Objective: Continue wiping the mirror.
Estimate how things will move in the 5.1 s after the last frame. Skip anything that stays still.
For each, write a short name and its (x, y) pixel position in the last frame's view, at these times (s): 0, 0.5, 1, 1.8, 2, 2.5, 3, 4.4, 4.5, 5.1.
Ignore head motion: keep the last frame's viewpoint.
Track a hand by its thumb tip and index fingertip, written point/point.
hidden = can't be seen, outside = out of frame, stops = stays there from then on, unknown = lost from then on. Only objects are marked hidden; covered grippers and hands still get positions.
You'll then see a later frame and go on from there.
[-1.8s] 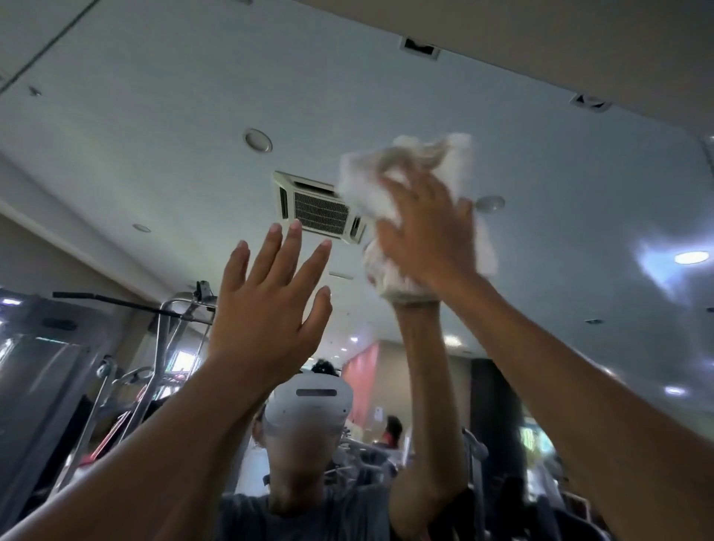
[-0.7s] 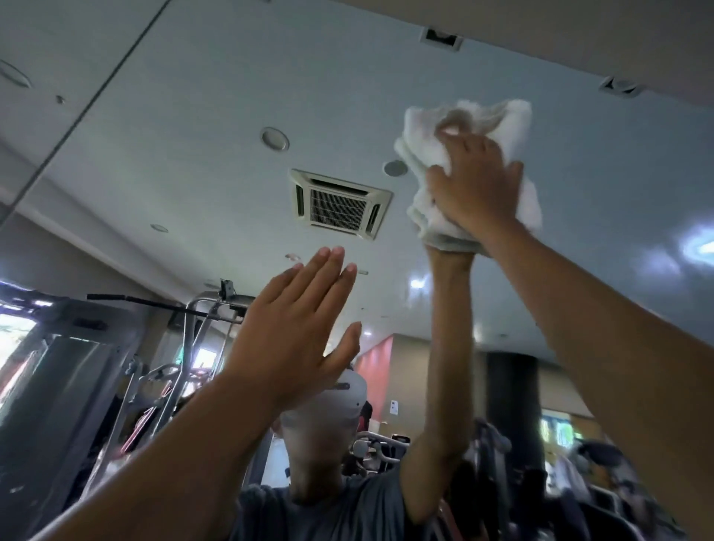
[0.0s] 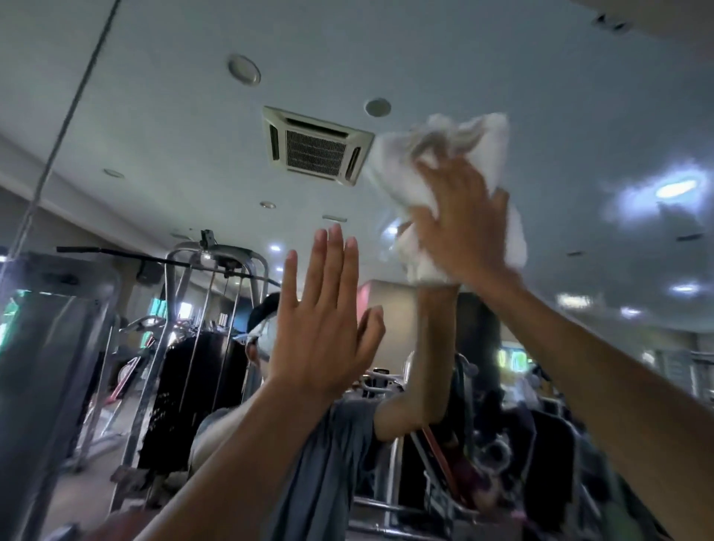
white cleaning cloth: (452, 195) (465, 225) (453, 323) (419, 438) outside outside outside outside (451, 523) (428, 324)
left hand: (372, 301)/(342, 238) (344, 342)/(331, 284) (315, 447)/(308, 385) (285, 536)/(281, 468) outside outside outside outside outside/(252, 494) (227, 447)/(236, 381)
right hand: (417, 203)/(417, 161) (426, 224)/(440, 190) (417, 339)/(424, 287) (363, 442)/(396, 389) outside outside outside outside (411, 530)/(421, 460) (389, 325)/(395, 274)

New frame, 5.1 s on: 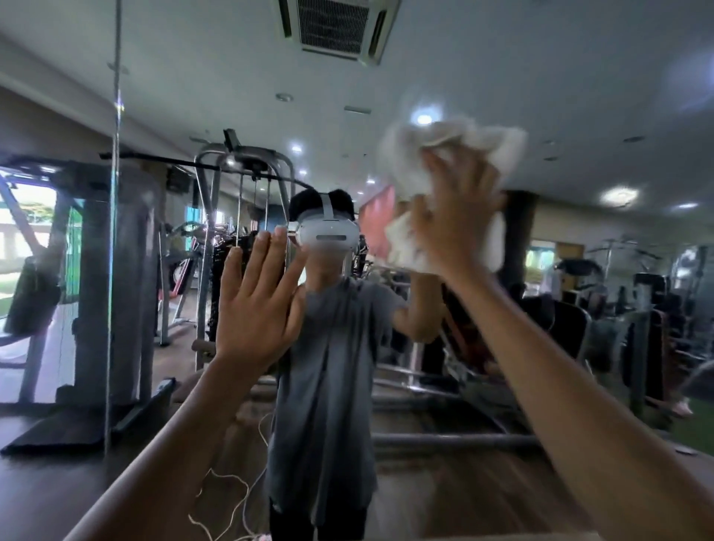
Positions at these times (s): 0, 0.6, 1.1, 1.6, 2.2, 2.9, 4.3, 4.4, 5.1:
white cleaning cloth: (452, 192) (415, 153) (437, 88) (453, 14) outside outside (246, 34) (199, 104) (241, 255)
left hand: (297, 285)/(297, 239) (296, 286)/(292, 240) (277, 181)/(279, 144) (329, 30)/outside (337, 31)/outside (295, 55)/outside (162, 189)/(135, 133) (160, 213)/(134, 162) (152, 331)/(133, 291)
right hand: (417, 193)/(424, 148) (382, 159)/(373, 108) (407, 85)/(408, 44) (426, 14)/outside (380, 15)/outside outside (209, 67)/(196, 6) (185, 156)/(149, 102) (248, 284)/(193, 255)

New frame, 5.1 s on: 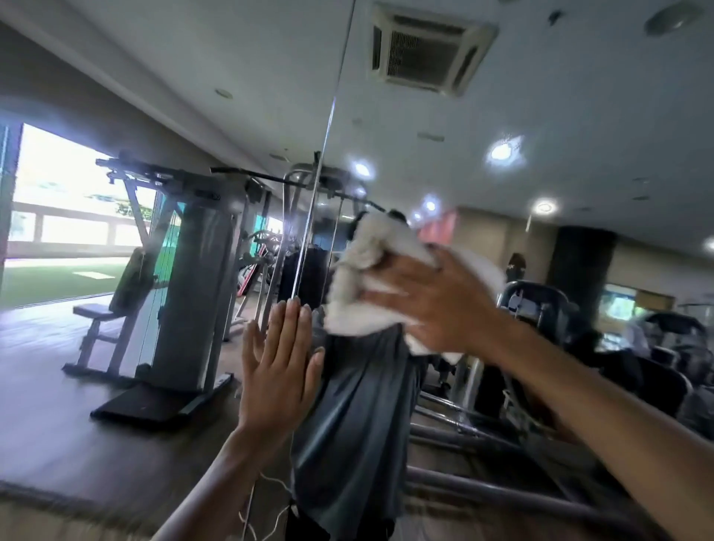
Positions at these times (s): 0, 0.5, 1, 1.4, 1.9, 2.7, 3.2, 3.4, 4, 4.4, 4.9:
white cleaning cloth: (404, 288) (366, 345) (346, 330) (405, 367) (388, 490) (322, 539) outside outside outside outside outside
left hand: (315, 347)/(299, 307) (305, 386)/(289, 344) (302, 416)/(286, 367) (288, 486)/(272, 434) outside outside outside outside outside outside outside
right hand: (407, 316)/(361, 283) (357, 383)/(330, 335) (326, 368)/(313, 316) (367, 381)/(374, 330) (372, 521)/(351, 484) outside outside outside outside outside outside

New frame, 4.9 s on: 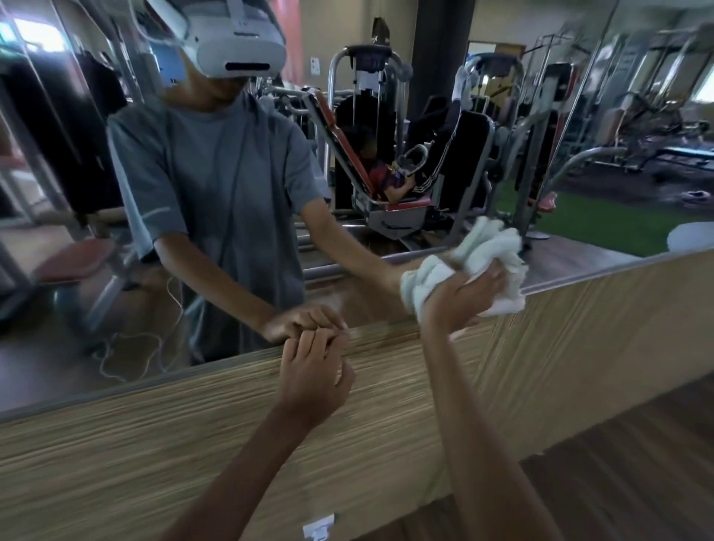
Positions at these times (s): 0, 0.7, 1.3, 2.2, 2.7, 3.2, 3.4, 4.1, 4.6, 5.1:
white cleaning cloth: (474, 279) (497, 245) (527, 202) (507, 232) (529, 202) (547, 123) (589, 5) (553, 10) outside outside
left hand: (344, 360)/(342, 337) (373, 208)/(385, 157) (373, 207)/(390, 157) (372, 207)/(385, 156) (372, 191)/(384, 160) (443, 92)/(456, 11) (444, 95)/(453, 18) outside outside outside
right hand: (470, 272)/(493, 262) (480, 252)/(507, 227) (538, 180)/(560, 178) (490, 239)/(516, 209) (506, 221)/(520, 180) (525, 146)/(540, 90) outside (526, 46)/outside outside outside

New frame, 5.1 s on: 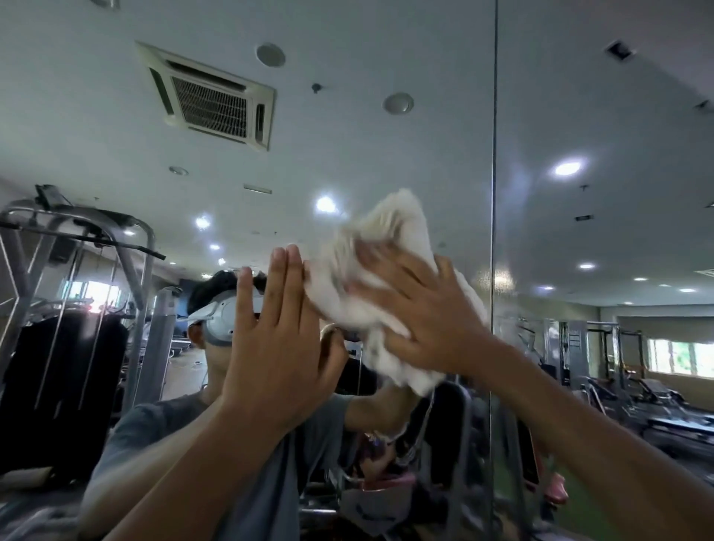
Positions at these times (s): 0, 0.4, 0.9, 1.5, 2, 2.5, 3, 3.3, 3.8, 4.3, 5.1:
white cleaning cloth: (390, 284) (401, 190) (451, 162) (438, 112) (430, 44) outside outside (344, 36) (217, 12) outside outside
left hand: (334, 323)/(296, 259) (326, 324)/(297, 262) (327, 218)/(318, 186) (339, 165)/(329, 119) (350, 125)/(332, 87) (354, 107)/(332, 43) (300, 106)/(312, 52) (237, 116)/(254, 81) (99, 95)/(110, 41) outside outside
right hand: (376, 318)/(352, 274) (372, 190)/(367, 145) (428, 152)/(433, 117) (417, 106)/(427, 85) (416, 39)/(423, 17) outside outside (344, 37)/(326, 0) (222, 37)/outside outside outside

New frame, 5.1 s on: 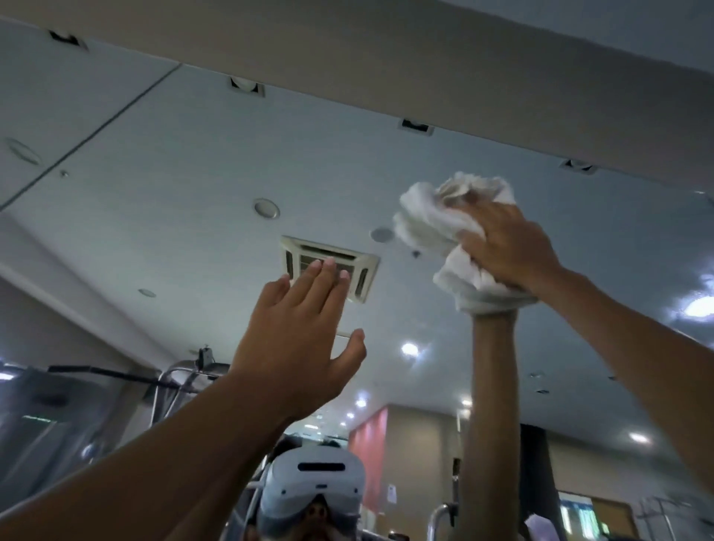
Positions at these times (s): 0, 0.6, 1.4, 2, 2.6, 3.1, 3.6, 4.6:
white cleaning cloth: (469, 236) (382, 203) (152, 145) (141, 164) (52, 210) (255, 220) (398, 258) (554, 285)
left hand: (353, 333)/(332, 288) (187, 307)/(209, 260) (4, 298)/(36, 236) outside/(1, 270) outside (126, 365)/(134, 328) (339, 392)/(304, 324) (330, 424)/(309, 357)
right hand: (468, 223)/(463, 197) (372, 187)/(375, 167) (112, 139)/(122, 116) (99, 160)/(93, 134) outside (222, 234)/(217, 205) (369, 266)/(361, 238) (534, 283)/(525, 255)

